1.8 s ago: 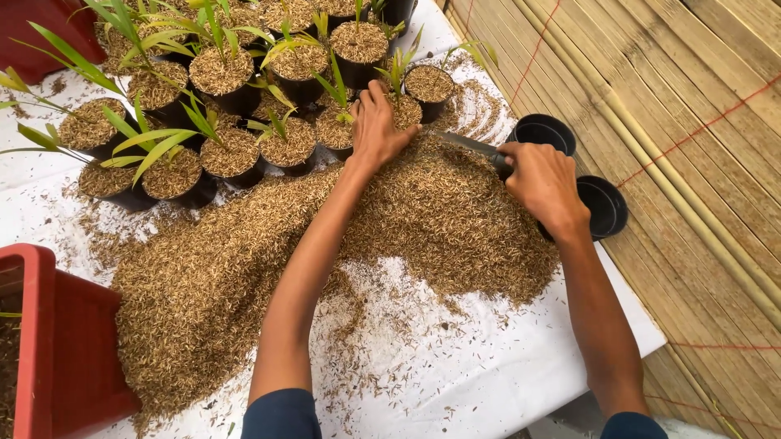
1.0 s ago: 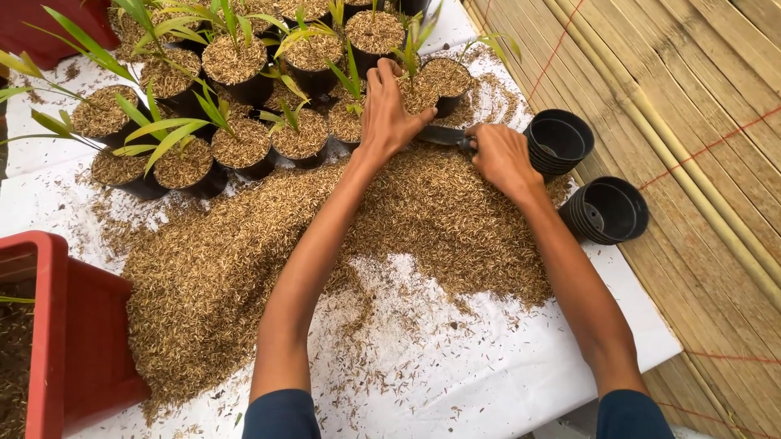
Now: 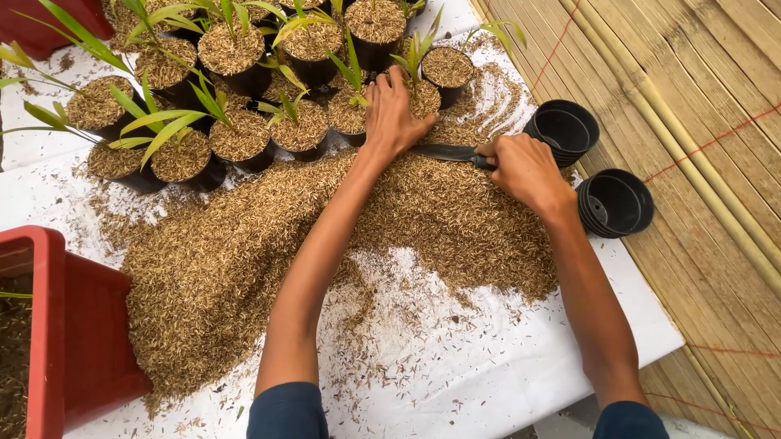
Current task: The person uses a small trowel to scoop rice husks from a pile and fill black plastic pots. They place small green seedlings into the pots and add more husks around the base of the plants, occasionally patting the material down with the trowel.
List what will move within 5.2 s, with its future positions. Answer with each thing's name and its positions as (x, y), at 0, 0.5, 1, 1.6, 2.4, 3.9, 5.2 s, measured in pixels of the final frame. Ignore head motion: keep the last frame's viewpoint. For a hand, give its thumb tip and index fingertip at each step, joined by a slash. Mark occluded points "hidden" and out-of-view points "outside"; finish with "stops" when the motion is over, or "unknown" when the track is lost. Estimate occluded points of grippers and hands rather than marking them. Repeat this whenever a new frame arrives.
small dark garden trowel: (459, 154) (471, 153) (441, 282) (448, 299) (447, 298) (383, 334) (370, 273)
black plastic pot: (565, 128) (565, 128) (565, 128) (565, 128) (581, 120) (215, 350) (281, 354)
left hand: (434, 117)/(395, 67) (439, 117)/(397, 71) (390, 230)/(389, 197) (410, 286)/(414, 284) (414, 291)/(417, 289) (244, 375)/(176, 338) (296, 392)/(246, 330)
right hand: (498, 171)/(486, 164) (521, 177)/(492, 147) (488, 284)/(461, 277) (557, 183)/(557, 169) (572, 145)/(565, 133) (412, 343)/(386, 320) (395, 298)/(388, 275)

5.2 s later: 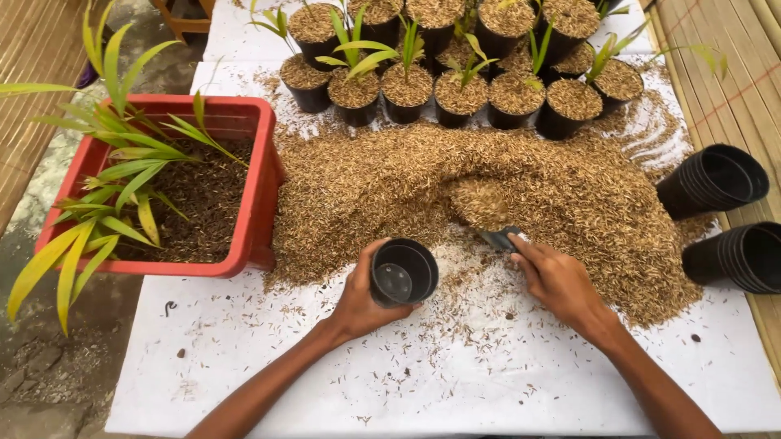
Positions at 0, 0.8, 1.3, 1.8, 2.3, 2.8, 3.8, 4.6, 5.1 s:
small dark garden trowel: (498, 234) (504, 234) (484, 227) (485, 221) (482, 224) (494, 218) (498, 222) (488, 230) (495, 224)
black plastic pot: (403, 273) (464, 249) stops
left hand: (417, 305)/(392, 239) (470, 284)/(457, 218) (470, 286)/(459, 223) stops
right hand: (517, 263)/(513, 242) (528, 243)/(521, 199) (484, 232)/(491, 217) (480, 229)/(490, 212) (483, 231)/(491, 210) (492, 223)/(505, 207) (498, 230)/(510, 215) (489, 237)/(493, 222) (492, 229)/(499, 214)

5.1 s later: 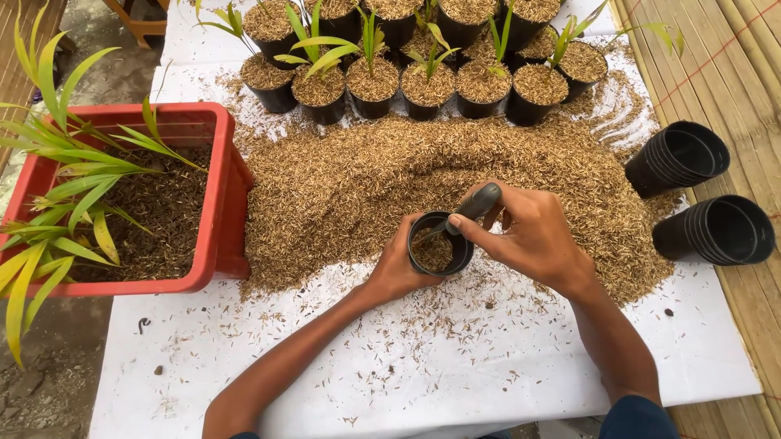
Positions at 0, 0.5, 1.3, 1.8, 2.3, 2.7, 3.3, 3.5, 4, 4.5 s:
small dark garden trowel: (461, 217) (455, 225) (455, 228) (457, 229) (458, 233) (462, 232) (470, 222) (469, 222) (467, 226) (461, 233)
right hand: (458, 222)/(465, 207) (454, 230)/(457, 216) (452, 231)/(458, 217) (453, 232)/(464, 219) (453, 241)/(460, 227) (454, 237)/(465, 222) (463, 226)/(474, 214) (462, 225)/(470, 213) (462, 230)/(469, 219) (456, 242)/(462, 231)

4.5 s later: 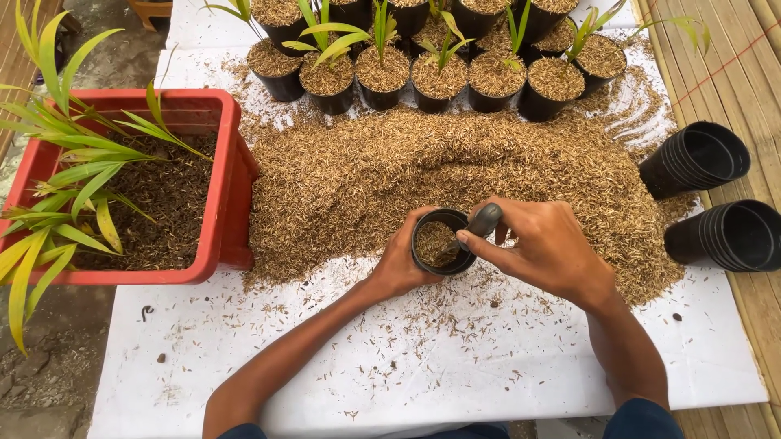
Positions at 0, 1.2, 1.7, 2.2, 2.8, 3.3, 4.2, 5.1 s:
small dark garden trowel: (471, 232) (472, 230) (467, 231) (461, 222) (455, 225) (455, 217) (463, 215) (474, 224)
right hand: (466, 241)/(473, 230) (461, 236)/(471, 229) (459, 239)/(467, 228) (453, 229)/(459, 220) (460, 230)/(464, 218) (467, 211)/(474, 193) (474, 214)/(482, 199) (479, 216)/(490, 207)

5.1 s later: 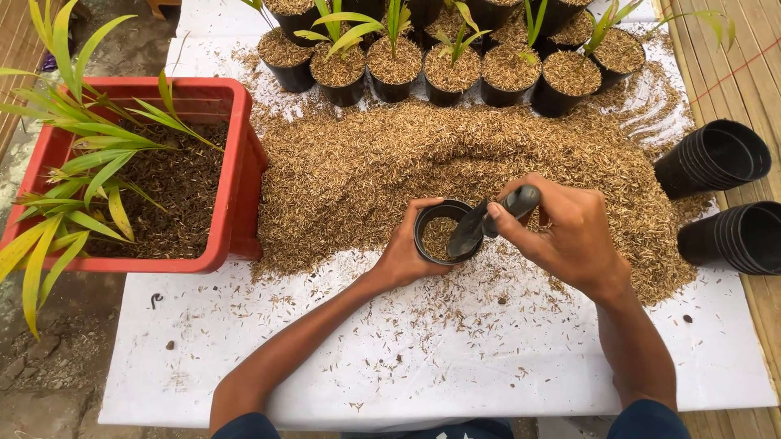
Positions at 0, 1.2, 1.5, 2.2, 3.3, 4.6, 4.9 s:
small dark garden trowel: (487, 221) (527, 267) (532, 236) (501, 244) (400, 325) (443, 270) (374, 284)
black plastic pot: (448, 233) (420, 215) (417, 214) (339, 212) (298, 245) (289, 250) (291, 254)
left hand: (454, 268)/(441, 202) (446, 244)/(392, 186) (445, 241)/(390, 188) (377, 228)/(302, 192) (334, 257)/(262, 228) (329, 261)/(248, 230) (331, 268)/(250, 234)
right hand: (492, 213)/(504, 204) (580, 262)/(584, 262) (583, 249)/(579, 246) (548, 260)/(544, 252) (456, 340)/(419, 322) (465, 295)/(455, 274) (397, 302)/(389, 283)

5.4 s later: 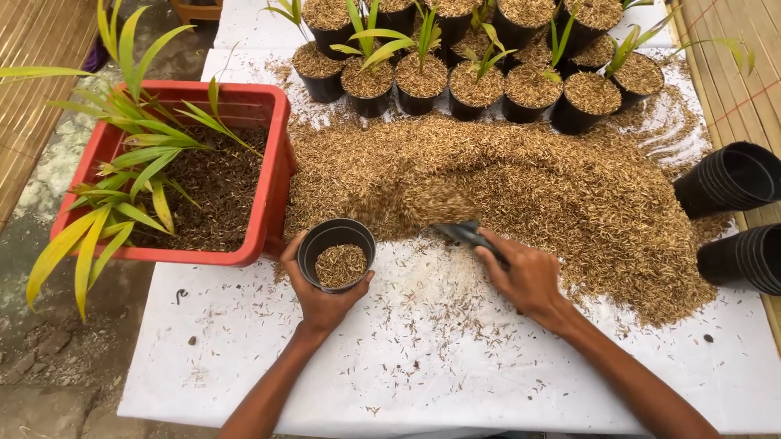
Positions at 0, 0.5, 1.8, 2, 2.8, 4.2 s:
small dark garden trowel: (469, 237) (566, 217) (534, 231) (542, 228) (540, 227) (495, 222)
black plastic pot: (336, 256) (357, 261) (426, 278) (448, 264) (469, 241) (469, 242)
left hand: (370, 271)/(303, 233) (387, 282)/(328, 238) (444, 317)/(412, 248) (460, 297)/(430, 226) (480, 277)/(459, 205) (480, 272)/(464, 205)
right hand: (481, 256)/(484, 238) (592, 255)/(589, 236) (569, 248)/(560, 228) (576, 236)/(567, 223) (592, 244)/(564, 225) (499, 230)/(500, 213)

